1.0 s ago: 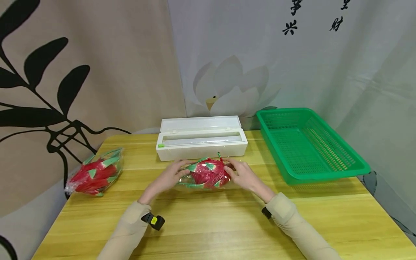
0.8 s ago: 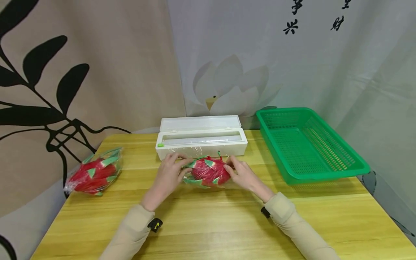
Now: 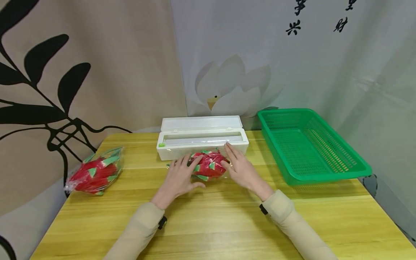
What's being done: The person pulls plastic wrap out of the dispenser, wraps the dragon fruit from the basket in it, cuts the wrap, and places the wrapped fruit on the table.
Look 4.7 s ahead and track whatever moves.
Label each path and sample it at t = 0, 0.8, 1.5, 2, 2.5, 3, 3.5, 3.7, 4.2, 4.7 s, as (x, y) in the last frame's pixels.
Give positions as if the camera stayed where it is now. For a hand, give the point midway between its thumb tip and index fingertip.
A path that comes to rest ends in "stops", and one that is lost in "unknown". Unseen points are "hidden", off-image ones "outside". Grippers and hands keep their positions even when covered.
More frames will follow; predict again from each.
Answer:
left hand: (200, 170) (195, 165) (190, 161) (161, 143) stops
right hand: (218, 154) (207, 163) (208, 163) (205, 155) (206, 150) (199, 137) (171, 147) (166, 148) (161, 149) (162, 148)

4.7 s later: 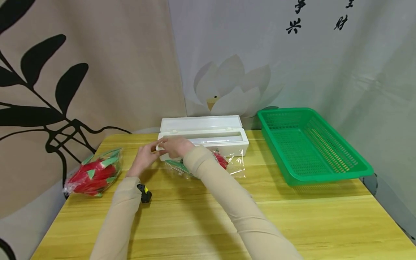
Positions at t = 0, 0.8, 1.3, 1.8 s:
small green slide cutter: hidden (195, 143) (217, 142) (240, 141)
right hand: (161, 149) (194, 143) (214, 141) (238, 140)

